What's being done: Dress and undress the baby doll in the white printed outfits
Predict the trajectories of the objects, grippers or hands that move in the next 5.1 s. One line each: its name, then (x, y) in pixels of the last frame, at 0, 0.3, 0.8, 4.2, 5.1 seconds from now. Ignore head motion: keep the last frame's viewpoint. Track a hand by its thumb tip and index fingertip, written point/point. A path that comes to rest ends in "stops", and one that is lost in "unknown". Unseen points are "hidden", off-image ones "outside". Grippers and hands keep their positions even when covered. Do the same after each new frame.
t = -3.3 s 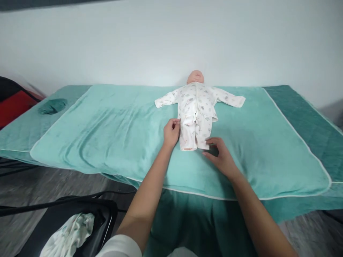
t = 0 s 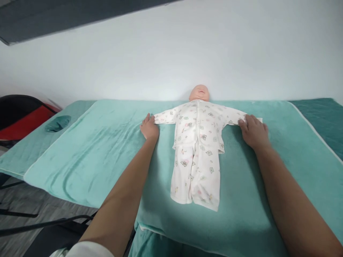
bunched white outfit with teal print: outside outside outside (289, 185) (277, 154)
left hand: (152, 125)/(155, 117) (153, 127)/(154, 116) (148, 151)/(151, 142) (174, 205)/(172, 177) (191, 100)/(194, 98)
right hand: (241, 122)/(244, 116) (241, 124)/(250, 118) (253, 156)/(261, 147) (297, 221)/(319, 177) (204, 102)/(204, 97)

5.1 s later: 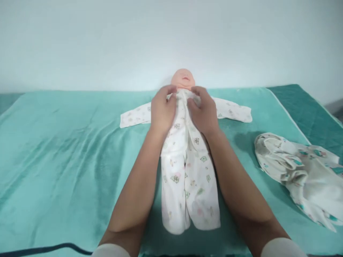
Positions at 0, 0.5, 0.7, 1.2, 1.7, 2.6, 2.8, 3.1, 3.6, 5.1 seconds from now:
left hand: (175, 92)/(178, 89) (180, 99)/(185, 93) (179, 100)/(185, 94) (180, 102)/(187, 98) (182, 107)/(187, 104) (182, 106)/(186, 102) (181, 106)/(184, 104) (180, 106)/(186, 105) (181, 106)/(187, 104) (184, 125)/(187, 124)
right hand: (193, 95)/(192, 87) (188, 102)/(184, 97) (187, 103)/(184, 98) (190, 103)/(188, 94) (198, 109)/(187, 108) (190, 107)/(184, 106) (186, 107)/(186, 107) (187, 106)/(188, 107) (190, 106)/(188, 108) (196, 123)/(190, 127)

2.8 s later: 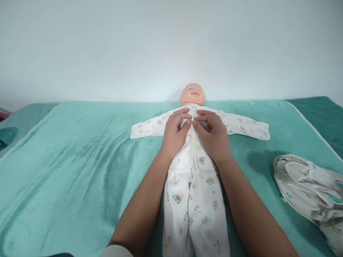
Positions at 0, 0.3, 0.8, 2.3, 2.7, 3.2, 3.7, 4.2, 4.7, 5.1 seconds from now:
white printed baby shirt: (193, 138) (193, 138) (193, 138) (196, 135) (195, 135) (194, 135) (195, 134) (196, 132) (196, 134) (224, 135)
left hand: (189, 120)/(193, 118) (189, 121)/(195, 120) (189, 121)/(196, 119) (192, 141)/(196, 140) (194, 142)/(196, 139) (195, 143)/(196, 140) (197, 148)/(203, 146) (196, 149)/(205, 143) (196, 144)/(193, 139) (186, 141)/(185, 140)
right hand: (195, 123)/(195, 123) (195, 121)/(197, 122) (199, 121)/(197, 123) (205, 141)/(199, 144) (203, 142)/(195, 142) (201, 142)/(194, 142) (206, 139)/(208, 137) (203, 134)/(206, 138) (202, 133)/(207, 135) (243, 122)/(247, 119)

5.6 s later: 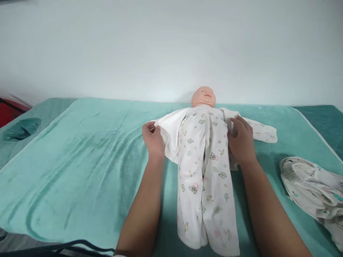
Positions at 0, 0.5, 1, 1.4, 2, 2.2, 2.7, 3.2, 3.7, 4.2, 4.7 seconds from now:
baby doll: (204, 128) (204, 128) (204, 128) (204, 128) (203, 127) (204, 127) (208, 128) (219, 127) (211, 129) (203, 128) (205, 128)
white printed baby shirt: (173, 132) (180, 126) (174, 134) (174, 135) (174, 142) (175, 143) (177, 142) (182, 140) (178, 144) (175, 144) (234, 142)
left hand: (158, 126)/(156, 123) (182, 121)/(180, 119) (168, 117)/(169, 120) (166, 118)/(168, 116) (172, 120)/(177, 114) (171, 120)/(175, 116) (167, 121)/(171, 115) (165, 124)/(170, 117) (170, 124)/(175, 117) (167, 126)/(170, 113) (223, 122)/(225, 123)
right hand: (229, 132)/(229, 120) (229, 133)/(222, 120) (229, 127)/(223, 116) (238, 118)/(230, 111) (179, 121)/(179, 121) (176, 118)/(176, 115) (180, 119)/(181, 118) (192, 113)/(194, 112) (182, 117)/(181, 114) (230, 129)/(227, 117) (237, 126)/(238, 118)

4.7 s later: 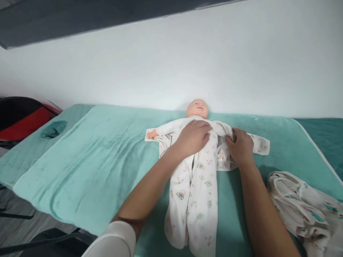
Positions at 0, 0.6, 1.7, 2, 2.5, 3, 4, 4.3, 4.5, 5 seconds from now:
baby doll: (197, 137) (194, 135) (186, 136) (189, 137) (194, 135) stops
white printed baby pants: (194, 187) (194, 187) (194, 187) (194, 187) (194, 187) (190, 186) (190, 189) (189, 189) (190, 189) (191, 196)
left hand: (208, 134)/(212, 134) (230, 137)/(231, 135) (218, 131)/(225, 127) (224, 133)/(227, 128) (178, 129)/(180, 124) (189, 134)/(185, 133) (187, 133)/(184, 135) (181, 130)/(180, 132) (181, 130)/(180, 131) (178, 159)/(173, 164)
right hand: (228, 137)/(230, 129) (236, 135)/(237, 130) (249, 133)/(249, 130) (250, 128)/(250, 124) (204, 137)/(203, 127) (196, 147)/(200, 127) (220, 132)/(215, 143) (211, 139)/(222, 150) (204, 154)/(215, 157) (206, 158)/(214, 164)

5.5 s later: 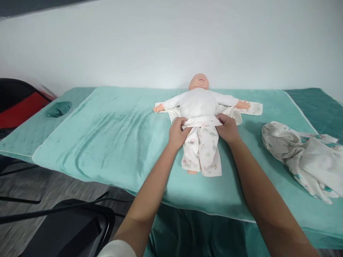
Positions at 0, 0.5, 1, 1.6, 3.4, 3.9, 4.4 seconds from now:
white printed baby pants: (202, 146) (200, 147) (200, 148) (204, 153) hidden hidden (164, 149)
left hand: (190, 126)/(187, 122) (188, 124)/(185, 124) (188, 132)/(185, 134) (193, 150)/(189, 151) unknown
right hand: (213, 124)/(214, 124) (207, 147)/(206, 139) (205, 135)/(212, 137) (210, 152)/(212, 152) unknown

